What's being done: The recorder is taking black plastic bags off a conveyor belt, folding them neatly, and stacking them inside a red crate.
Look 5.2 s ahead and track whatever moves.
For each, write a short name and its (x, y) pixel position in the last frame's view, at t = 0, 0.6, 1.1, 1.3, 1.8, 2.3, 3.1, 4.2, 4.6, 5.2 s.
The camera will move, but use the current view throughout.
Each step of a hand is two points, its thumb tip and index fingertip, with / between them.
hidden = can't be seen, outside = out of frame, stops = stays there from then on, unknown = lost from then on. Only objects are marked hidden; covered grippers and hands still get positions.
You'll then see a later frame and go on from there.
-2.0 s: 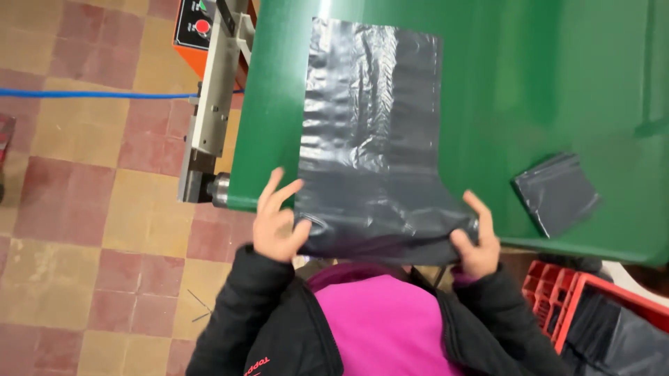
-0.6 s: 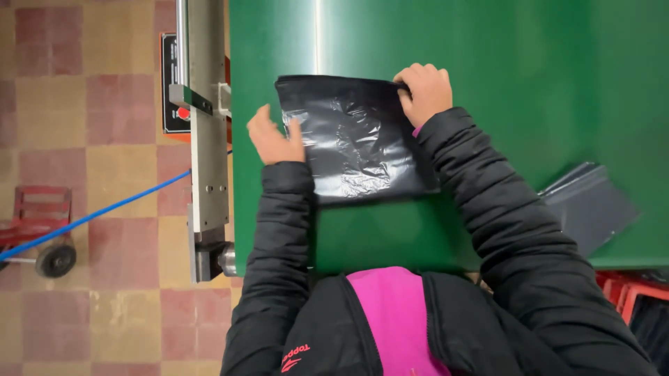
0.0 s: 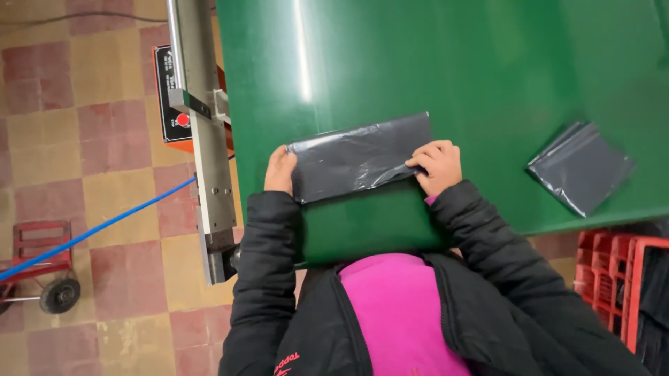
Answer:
black plastic bag: (361, 157) (395, 161) (433, 141) (478, 129) outside (654, 84) outside outside outside hidden
black plastic bag: (581, 168) (581, 168) (581, 168) (581, 168) outside outside outside hidden hidden hidden
black plastic bag: hidden hidden hidden hidden hidden hidden hidden (441, 55) (441, 55) (473, 67)
left hand: (291, 157)/(287, 145) (375, 210)/(370, 204) (418, 127)/(401, 116) (463, 113)/(456, 106) (656, 38)/(643, 13) (621, 70)/(609, 57) outside outside (535, 202)/(554, 178) (488, 152)/(508, 138)
right hand: (417, 169)/(410, 164) (378, 220)/(366, 209) (446, 157)/(435, 150) (479, 147)/(482, 139) outside outside outside outside (637, 212)/(633, 206) (532, 182)/(537, 157)

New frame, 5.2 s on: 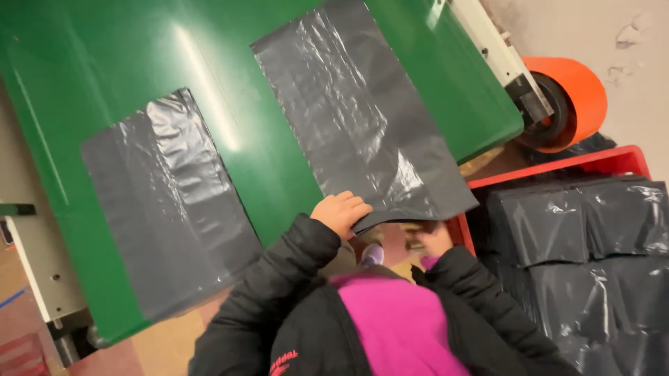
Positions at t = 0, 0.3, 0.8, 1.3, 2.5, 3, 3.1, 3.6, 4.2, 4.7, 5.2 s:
black plastic bag: (361, 120) (359, 141) (384, 118) (378, 109) (371, 135) (390, 133) (385, 132) (366, 155) stops
black plastic bag: (169, 206) (169, 206) (169, 206) (169, 206) (169, 206) (169, 206) (169, 206) (170, 200) (176, 231) (189, 166) (192, 170)
left hand: (353, 223)/(367, 208) (346, 159)/(346, 152) (312, 44)/(302, 45) (365, 75)/(352, 61) (355, 182)/(353, 176) (365, 120)/(355, 121) (356, 117)/(345, 119) (201, 289)/(205, 299) (124, 346)/(120, 356) (85, 176)/(81, 171) (86, 176)/(81, 170)
right hand: (414, 234)/(416, 207) (445, 167)/(445, 146) (421, 32)/(430, 19) (391, 28)/(390, 22) (361, 177)/(351, 154) (409, 141)/(398, 135) (411, 141)/(401, 141) (303, 276)/(291, 267) (261, 281)/(280, 280) (195, 105)/(186, 117) (180, 122)/(174, 100)

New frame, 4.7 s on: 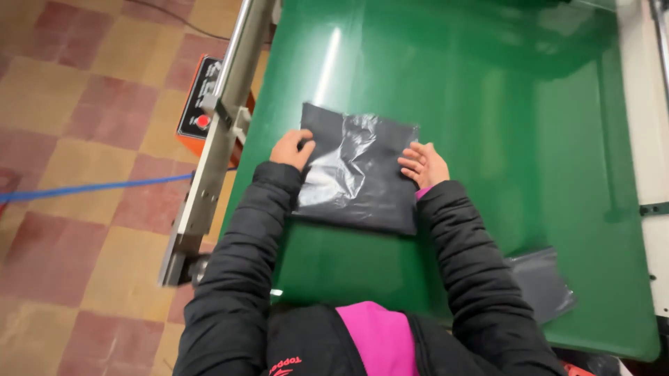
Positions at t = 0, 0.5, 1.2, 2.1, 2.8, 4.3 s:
black plastic bag: (541, 284) (541, 284) (541, 284) (541, 284) (541, 284) outside
black plastic bag: (355, 170) (356, 168) (357, 176) (395, 214) (419, 217) outside
left hand: (311, 141)/(309, 133) (311, 141)/(312, 133) (282, 135)/(313, 144) (367, 209)/(367, 215) (421, 206)/(411, 197) outside
right hand: (433, 143)/(411, 144) (398, 141)/(407, 121) (395, 200)/(390, 190) (385, 249)/(383, 237) (431, 242)/(427, 237) outside

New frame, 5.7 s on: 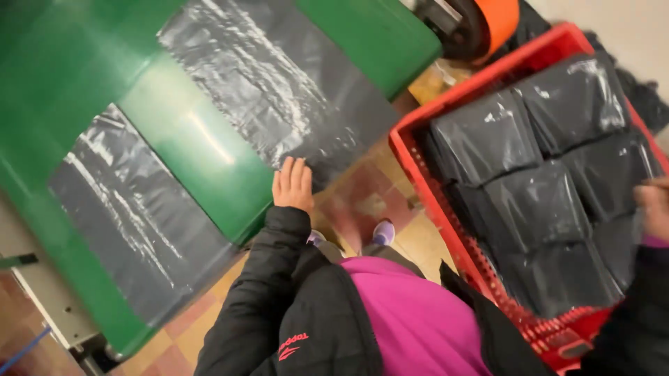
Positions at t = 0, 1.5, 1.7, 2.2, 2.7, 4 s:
black plastic bag: (277, 84) (279, 92) (274, 94) (276, 116) (280, 117) (313, 158)
black plastic bag: (138, 216) (138, 216) (138, 216) (138, 216) (138, 216) (125, 253)
left hand: (304, 180)/(305, 165) (210, 92)/(199, 91) (274, 99)/(259, 80) (197, 145)/(223, 128) (268, 175)/(261, 174) (216, 301)/(220, 301)
right hand: (620, 204)/(632, 185) (268, 34)/(258, 9) (265, 35)/(259, 18) (311, 102)/(300, 96) (306, 140)/(284, 123) (307, 258)/(303, 254)

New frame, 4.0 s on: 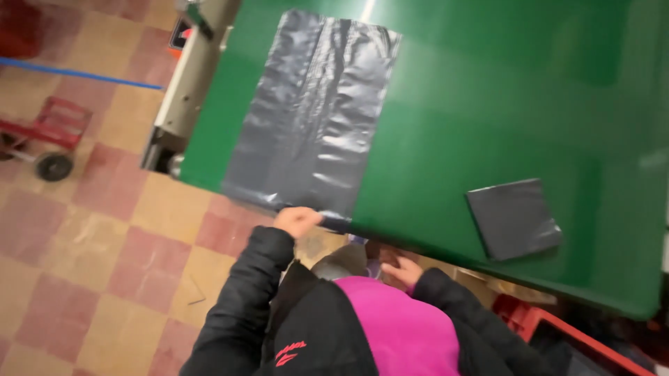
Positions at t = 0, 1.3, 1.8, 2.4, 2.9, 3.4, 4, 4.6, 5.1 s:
black plastic bag: (512, 218) (512, 218) (512, 218) (512, 218) (512, 218) (512, 218) (512, 218) (527, 239) (564, 288)
black plastic bag: (314, 120) (329, 99) (322, 89) (316, 109) (327, 106) (359, 125) (435, 165) (539, 240) (564, 285)
left hand: (319, 217)/(316, 219) (285, 59)/(283, 47) (291, 49)/(284, 28) (236, 57)/(269, 70) (274, 112)/(275, 109) (336, 98)/(339, 115) (419, 154)/(419, 142) (543, 224)/(532, 207) (572, 280)/(586, 270)
right hand: (384, 266)/(378, 259) (378, 73)/(378, 69) (364, 66)/(372, 57) (344, 127)/(341, 117) (340, 141)/(339, 119) (361, 148)/(361, 136) (430, 185)/(452, 184) (553, 257)/(585, 263) (592, 311)/outside

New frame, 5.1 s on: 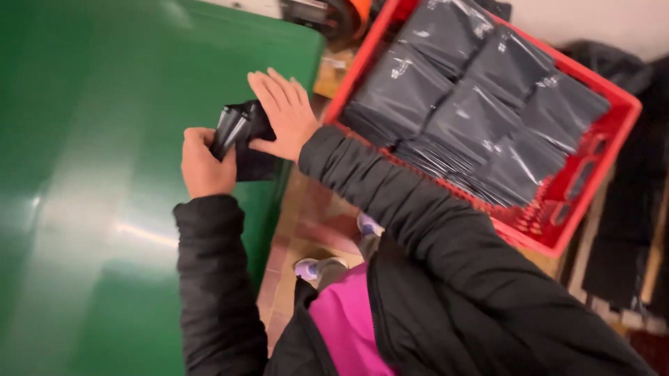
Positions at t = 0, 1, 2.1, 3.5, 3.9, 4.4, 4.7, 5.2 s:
black plastic bag: (249, 144) (556, 111) hidden hidden hidden hidden hidden hidden
black plastic bag: (247, 141) (568, 105) hidden hidden hidden hidden hidden hidden
black plastic bag: hidden hidden (123, 182) (156, 162) (137, 169) (176, 172) (174, 174) (199, 155)
left hand: (231, 145)/(211, 137) (433, 143)/(436, 128) (256, 248)/(224, 235) (80, 192)/(69, 201) (150, 176)/(121, 168) (113, 226)/(129, 208) (191, 235)/(168, 225) (146, 174)/(182, 186)
right hand: (253, 142)/(254, 74) (599, 105)/(609, 105) (305, 234)/(292, 231) (120, 95)/(98, 72) (100, 111)/(86, 102) (210, 148)/(196, 151) (216, 153)/(204, 154) (238, 178)/(229, 177)

